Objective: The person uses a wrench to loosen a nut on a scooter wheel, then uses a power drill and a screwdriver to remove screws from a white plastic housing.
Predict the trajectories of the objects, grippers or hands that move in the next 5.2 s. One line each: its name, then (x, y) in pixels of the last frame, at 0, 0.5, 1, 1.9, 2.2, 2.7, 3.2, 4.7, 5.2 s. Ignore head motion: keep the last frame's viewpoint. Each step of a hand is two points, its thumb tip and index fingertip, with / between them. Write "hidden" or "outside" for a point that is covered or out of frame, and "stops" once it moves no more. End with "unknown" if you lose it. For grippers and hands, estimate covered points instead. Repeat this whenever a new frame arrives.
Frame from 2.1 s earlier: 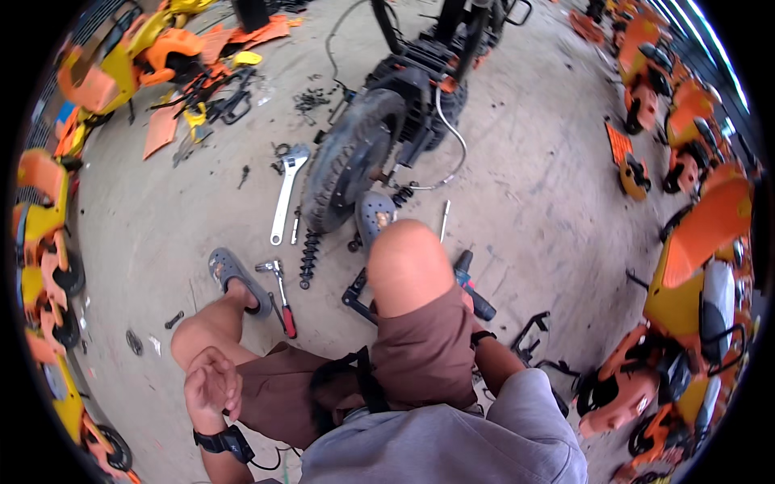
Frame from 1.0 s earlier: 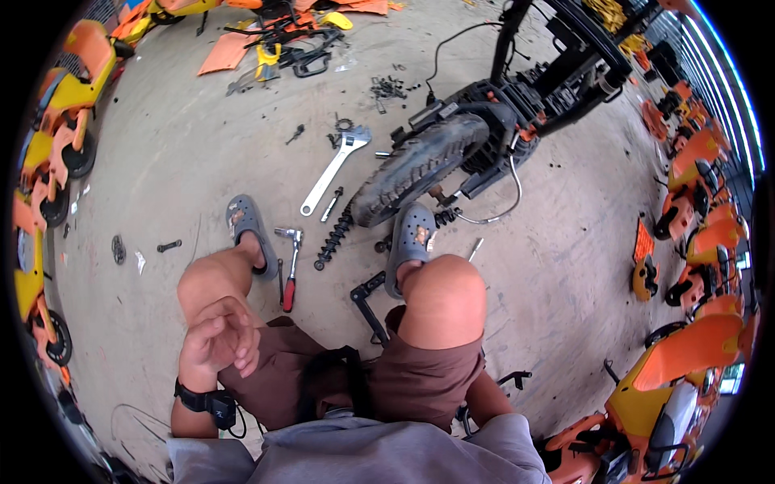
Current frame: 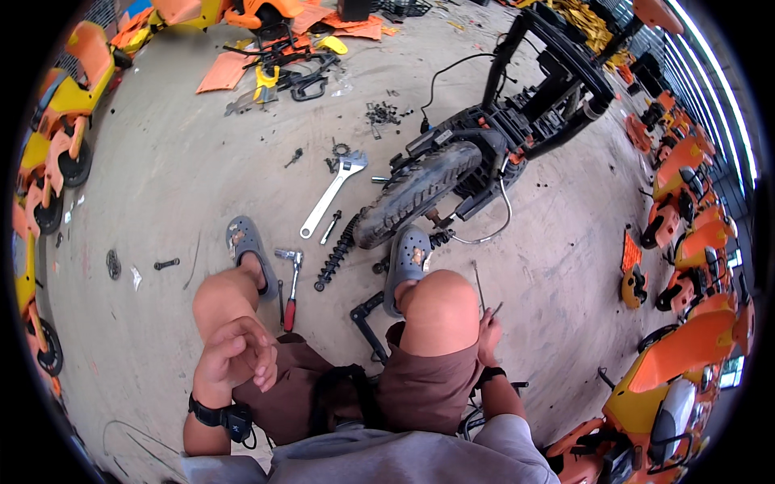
silver T-handle socket wrench: (481, 296) (486, 300) (492, 289) (281, 258) (266, 244) (226, 191) (167, 199) (181, 28) (183, 40)
left hand: (236, 339)/(261, 343) (227, 324)/(248, 331) (232, 328)/(253, 334) (329, 346)/(313, 269) (285, 269)/(276, 248) (226, 236)/(223, 232) (174, 236)/(191, 252) (159, 26)/(152, 38) (175, 33)/(167, 40)
right hand: (487, 313)/(485, 319) (516, 324)/(501, 332) (525, 312)/(510, 322) (317, 330)/(310, 302) (351, 240)/(337, 220) (392, 250)/(385, 246) (404, 256)/(394, 262) (359, 164)/(351, 175) (118, 271)/(128, 275)

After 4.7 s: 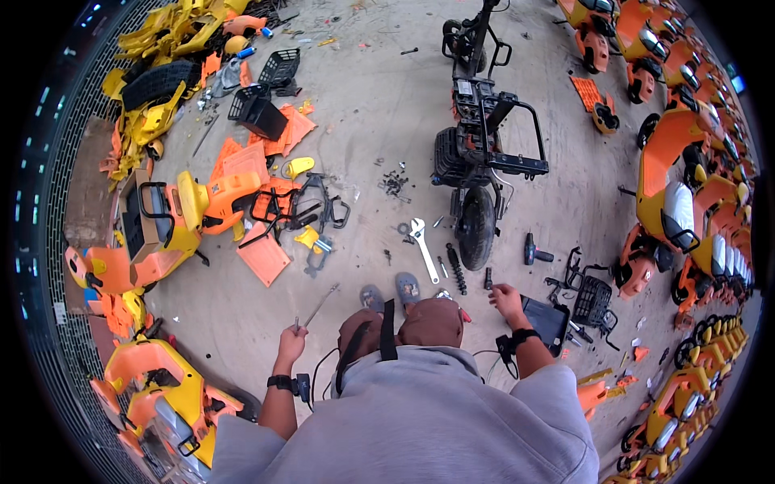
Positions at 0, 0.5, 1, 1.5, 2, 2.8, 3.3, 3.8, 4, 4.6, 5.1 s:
silver T-handle socket wrench: (315, 311) (275, 300) (300, 251) (350, 229) (395, 225) (423, 219) (426, 217) stops
left hand: (304, 327)/(305, 333) (268, 304)/(266, 311) (284, 253)/(278, 256) (324, 231)/(328, 232) (381, 225)/(385, 230) (401, 217)/(406, 221) (402, 216)/(406, 220) (402, 216)/(407, 220) (401, 217)/(406, 221) (401, 217)/(406, 221) (402, 211)/(396, 208)
right hand: (495, 287)/(491, 287) (452, 376)/(449, 374) (413, 379)/(410, 376) (423, 369)/(421, 368) (496, 183)/(506, 177) (490, 153)/(512, 150) stops

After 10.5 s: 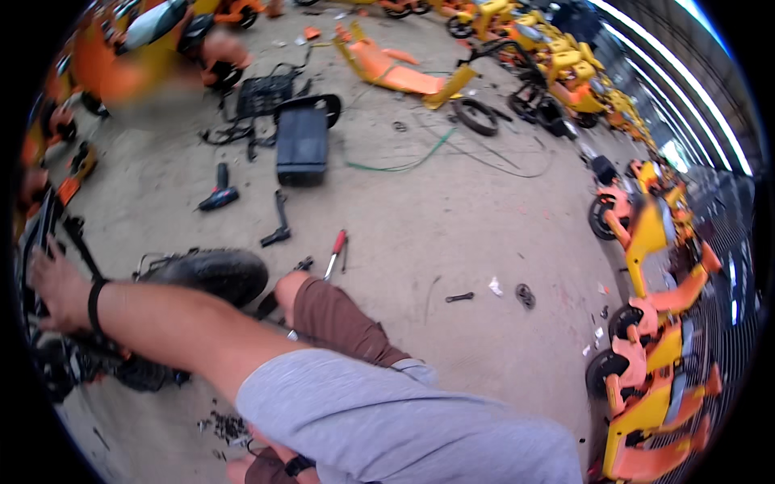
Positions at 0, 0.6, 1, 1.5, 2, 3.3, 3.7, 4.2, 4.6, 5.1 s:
left hand: (244, 400)/(253, 397) (244, 409)/(246, 407) (240, 411)/(247, 402) (249, 407)/(253, 401) (254, 406)/(252, 403) (239, 432)/(234, 417) (255, 419)/(257, 411) (257, 413)/(261, 416) (253, 418)/(256, 421) (251, 415)/(257, 418)

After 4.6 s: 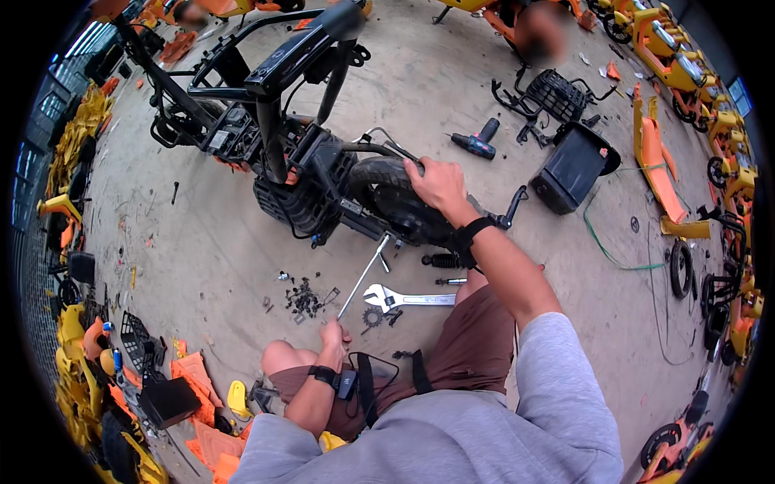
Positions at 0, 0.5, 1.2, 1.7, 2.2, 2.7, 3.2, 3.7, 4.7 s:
left hand: (334, 319)/(334, 323) (335, 316)/(337, 322) (318, 303)/(318, 310) (320, 301)/(322, 310) (322, 306)/(326, 313) (327, 307)/(330, 311) (330, 309)/(331, 312) (330, 309)/(330, 314) (347, 308)/(336, 317)

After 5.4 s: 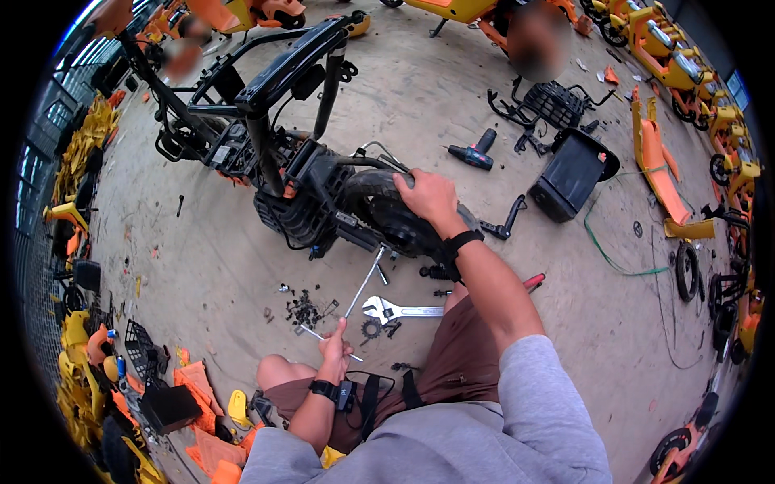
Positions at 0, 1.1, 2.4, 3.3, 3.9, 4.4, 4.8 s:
silver T-handle socket wrench: (362, 288) (361, 298) stops
left hand: (346, 322)/(337, 335) (350, 313)/(334, 328) (299, 314)/(306, 321) (293, 309)/(300, 326) (294, 309)/(302, 321) (296, 314)/(309, 321) (297, 315)/(308, 321)
right hand: (402, 178)/(418, 183) (411, 171)/(419, 165) (372, 257)/(371, 260) (337, 312)/(338, 316) (368, 302)/(365, 304) (346, 304)/(349, 308) (348, 305)/(347, 309)

